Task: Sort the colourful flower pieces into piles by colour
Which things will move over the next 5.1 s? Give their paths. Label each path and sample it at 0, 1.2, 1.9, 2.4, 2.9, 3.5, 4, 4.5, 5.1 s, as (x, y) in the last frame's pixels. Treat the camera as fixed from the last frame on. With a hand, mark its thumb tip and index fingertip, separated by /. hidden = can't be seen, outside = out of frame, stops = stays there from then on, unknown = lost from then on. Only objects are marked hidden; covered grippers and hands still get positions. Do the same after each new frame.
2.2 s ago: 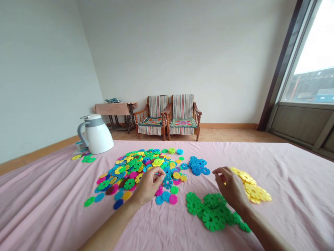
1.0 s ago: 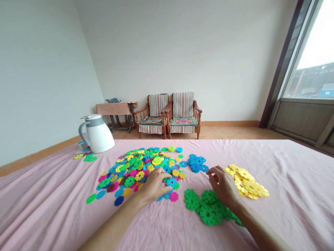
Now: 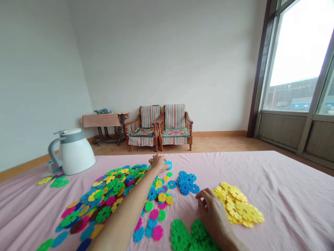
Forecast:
light blue flower piece: hidden hidden hidden hidden hidden (135, 199) (145, 181) (167, 164) (169, 164)
left hand: (169, 167)/(166, 162) (149, 176)/(152, 173) (129, 197)/(134, 189) (130, 196)/(130, 191) (130, 198)/(131, 191) (134, 209)/(136, 197) (142, 188)/(145, 177) (167, 167)/(166, 161) (169, 163)/(168, 160)
right hand: (202, 200)/(195, 202) (201, 202)/(195, 204) (200, 204)/(196, 206) stops

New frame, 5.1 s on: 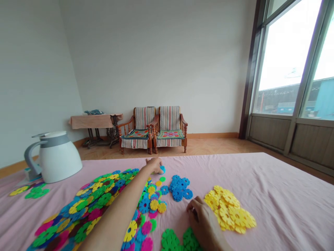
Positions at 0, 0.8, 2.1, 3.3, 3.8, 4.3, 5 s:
light blue flower piece: hidden hidden hidden (125, 213) (127, 207) (159, 168) (161, 170)
left hand: (163, 167)/(161, 164) (166, 176)/(164, 174) (143, 210)/(147, 201) (120, 220)/(133, 202) (126, 212)/(130, 202) (159, 171)/(158, 166) (162, 173)/(160, 168)

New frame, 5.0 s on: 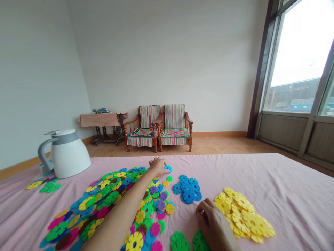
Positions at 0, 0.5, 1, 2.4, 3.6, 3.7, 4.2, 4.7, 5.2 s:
blue flower piece: outside outside outside (170, 197) hidden hidden hidden hidden hidden
yellow flower piece: hidden hidden hidden hidden (132, 201) (140, 200) (170, 241) (168, 239) (223, 196)
left hand: (168, 172)/(166, 167) (168, 170)/(166, 164) (128, 208)/(132, 203) (176, 203)/(177, 201) (129, 203)/(134, 200) (137, 206)/(144, 194) (174, 247)/(172, 220) (168, 250)/(169, 220) (138, 207)/(142, 201)
right hand: (200, 211)/(196, 218) (200, 211)/(196, 217) (200, 215)/(198, 221) (205, 208)/(200, 209) (202, 211)/(196, 213) (199, 213)/(192, 212) (170, 236)/(170, 241) (170, 237)/(170, 241) (227, 194)/(223, 192)

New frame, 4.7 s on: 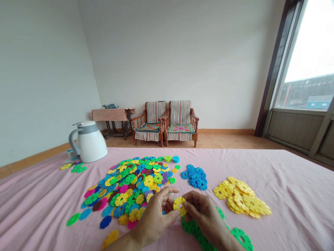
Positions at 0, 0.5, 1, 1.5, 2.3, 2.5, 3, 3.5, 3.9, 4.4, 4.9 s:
yellow flower piece: (180, 206) (226, 181) hidden hidden hidden hidden hidden hidden hidden hidden hidden
yellow flower piece: (149, 181) (149, 181) (148, 181) (185, 207) (199, 209) (204, 189) hidden hidden hidden hidden hidden
lime green flower piece: (158, 178) (158, 178) (158, 178) (158, 178) (158, 178) (158, 178) (158, 178) (159, 177) (162, 185) (163, 185) (161, 157)
left hand: (180, 213)/(179, 194) (154, 184)/(156, 181) (147, 180)/(150, 179) (184, 206)/(187, 203) (159, 182)/(162, 182) (158, 183)/(161, 183) (155, 184)/(160, 175) (156, 176)/(160, 175) (161, 189)/(164, 179) (163, 193)/(164, 185) (163, 161)/(161, 156)
right hand: (183, 203)/(182, 208) (229, 179)/(226, 178) (219, 183)/(216, 182) (215, 187)/(210, 186) (198, 213)/(194, 212) (208, 187)/(204, 193) (221, 181)/(219, 174) (213, 186)/(208, 183) (211, 187)/(207, 184) stops

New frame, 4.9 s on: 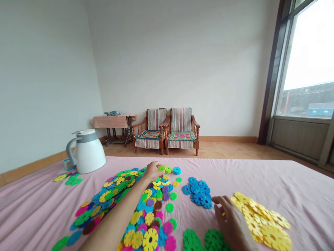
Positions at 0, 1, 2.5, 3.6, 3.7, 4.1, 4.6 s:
lime green flower piece: (161, 168) (169, 168) hidden (168, 170) stops
left hand: (163, 173)/(162, 167) (170, 166)/(168, 163) (173, 173)/(182, 173) (155, 206)/(165, 201) (154, 216)/(163, 211) (126, 196)/(132, 193) (143, 204)/(148, 200)
right hand: (216, 206)/(210, 203) (214, 206)/(208, 204) (213, 209)/(206, 209) (213, 211)/(207, 211) (213, 212)/(208, 213) (214, 214)/(207, 212) (213, 215)/(207, 213)

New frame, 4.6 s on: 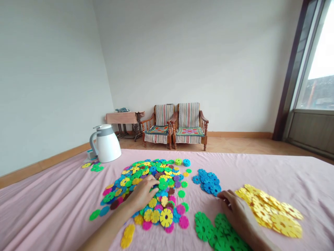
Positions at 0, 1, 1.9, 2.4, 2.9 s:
left hand: (158, 189)/(162, 185) (169, 196)/(161, 208) (165, 193)/(168, 195) (160, 190)/(164, 190) (162, 194)/(165, 198)
right hand: (222, 201)/(216, 200) (205, 224)/(200, 228) (193, 191)/(188, 191) (227, 198)/(224, 197) unknown

